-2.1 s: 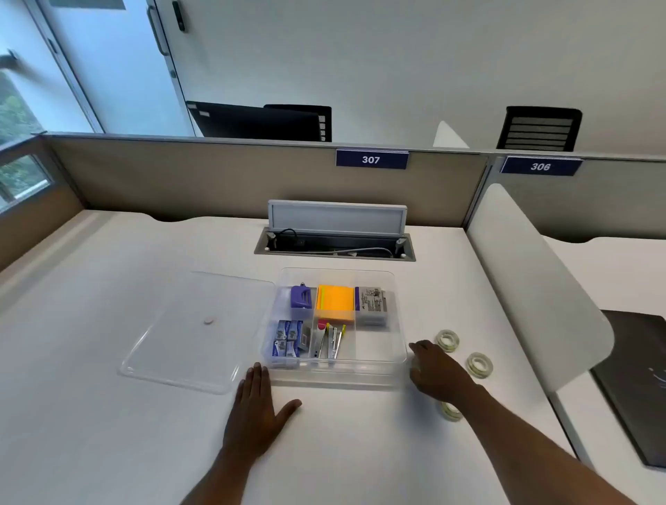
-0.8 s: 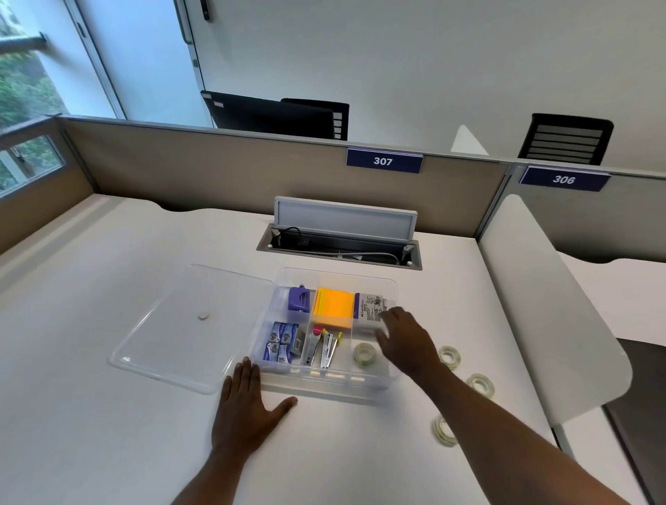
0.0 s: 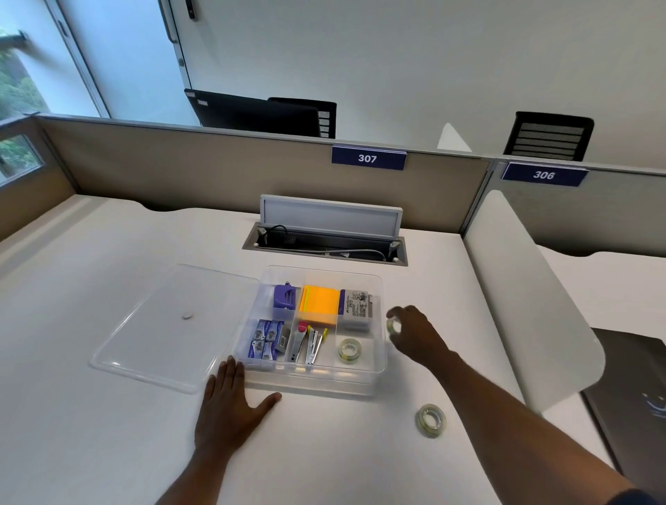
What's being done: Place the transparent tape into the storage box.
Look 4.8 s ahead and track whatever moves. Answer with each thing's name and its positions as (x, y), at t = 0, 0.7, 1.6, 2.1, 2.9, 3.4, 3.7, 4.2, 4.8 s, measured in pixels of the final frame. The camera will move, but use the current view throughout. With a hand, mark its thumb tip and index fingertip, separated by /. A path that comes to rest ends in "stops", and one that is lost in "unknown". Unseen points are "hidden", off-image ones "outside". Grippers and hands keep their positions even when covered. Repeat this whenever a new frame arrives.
transparent tape roll: (394, 326) (345, 357) stops
transparent tape roll: hidden hidden (365, 327) (364, 350) (364, 350) (364, 350) hidden hidden hidden
transparent tape roll: (430, 421) (430, 421) (430, 421) (430, 421) (396, 364) (375, 329) (361, 344) hidden hidden
right hand: (394, 330)/(389, 317) (416, 332)/(420, 328) (368, 339)/(360, 317) (379, 332)/(370, 325) (419, 390)/(421, 375) (372, 342)/(370, 324) (360, 354)/(355, 340) (366, 332)/(357, 324) (356, 349)/(354, 338)

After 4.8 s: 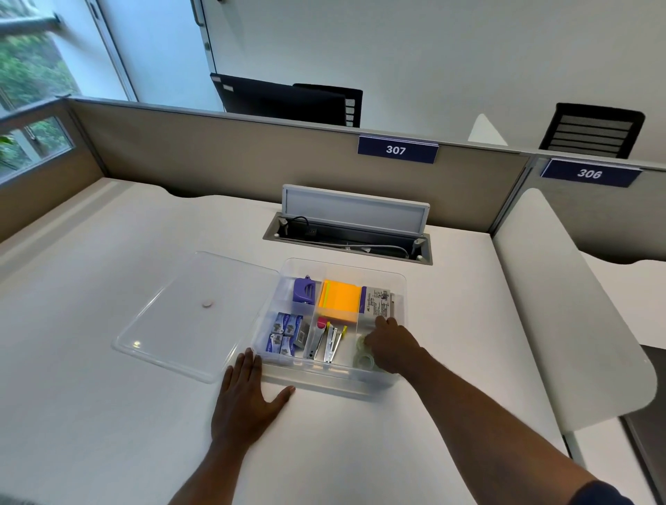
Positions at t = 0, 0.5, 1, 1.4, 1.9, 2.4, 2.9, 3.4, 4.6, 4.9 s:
right hand: (376, 349)/(374, 338) (376, 335)/(375, 323) (379, 348)/(383, 334) (364, 351)/(362, 334) (375, 341)/(371, 328) (381, 346)/(377, 330) (378, 346)/(375, 326) (383, 349)/(376, 328) (376, 333)/(381, 326) (379, 333)/(381, 325)

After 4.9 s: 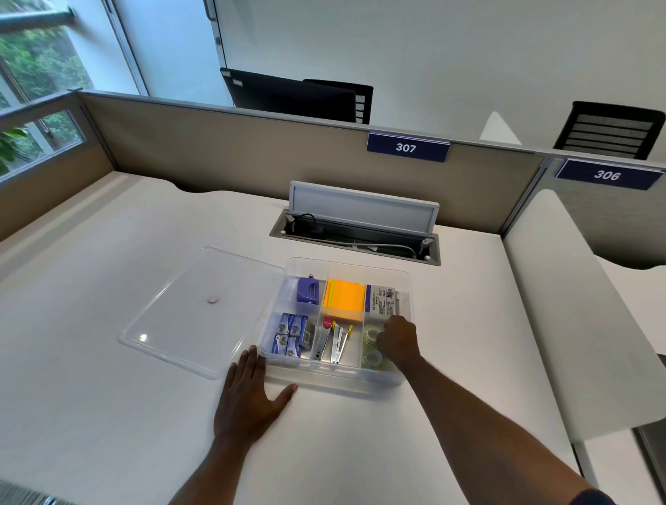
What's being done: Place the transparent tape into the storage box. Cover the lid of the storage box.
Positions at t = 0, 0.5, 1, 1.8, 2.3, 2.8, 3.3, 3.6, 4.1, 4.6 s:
clear plastic box lid: (206, 309) (206, 309) (206, 309) (206, 309) (203, 307) (200, 305) (198, 299) (198, 296) (265, 209) (322, 244)
left hand: (292, 385)/(261, 351) (291, 385)/(261, 351) (292, 385)/(261, 350) (260, 360)/(238, 333) (202, 339)/(178, 327) (164, 313)/(138, 303) (155, 300)/(142, 306) (146, 286)/(141, 295) (178, 199)/(210, 213) (263, 228)/(263, 226)
right hand: (385, 334)/(387, 326) (381, 329)/(387, 323) (385, 345)/(388, 338) (378, 330)/(386, 326) (338, 301)/(343, 298) (229, 319)/(241, 317) (222, 316)/(224, 318) (236, 288)/(231, 285) (320, 202)/(312, 212) (412, 227)/(383, 239)

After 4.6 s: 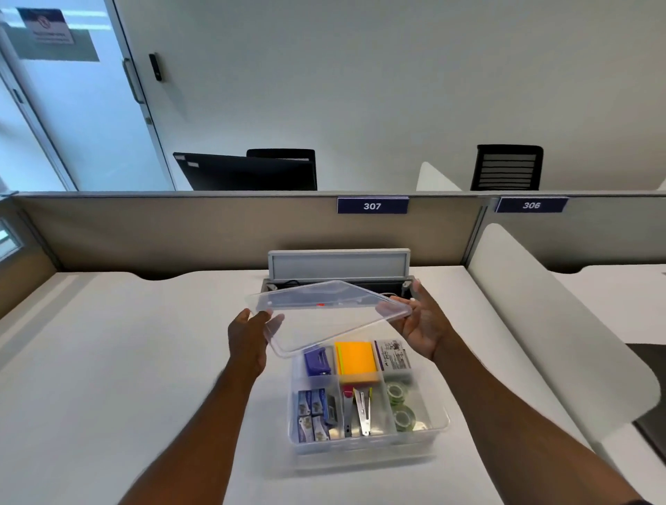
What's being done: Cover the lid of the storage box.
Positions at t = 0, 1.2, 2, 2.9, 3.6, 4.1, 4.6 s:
clear plastic box lid: (328, 312) (360, 371) stops
left hand: (272, 311)/(270, 308) (294, 353)/(288, 368) (291, 362)/(285, 348) (297, 369)/(281, 362) (291, 388)/(285, 379) (293, 352)/(279, 348) (306, 341)/(296, 329)
right hand: (412, 282)/(387, 297) (415, 329)/(421, 310) (406, 345)/(417, 326) (415, 351)/(422, 337) (415, 377)/(427, 355) (416, 343)/(423, 344) (401, 340)/(409, 331)

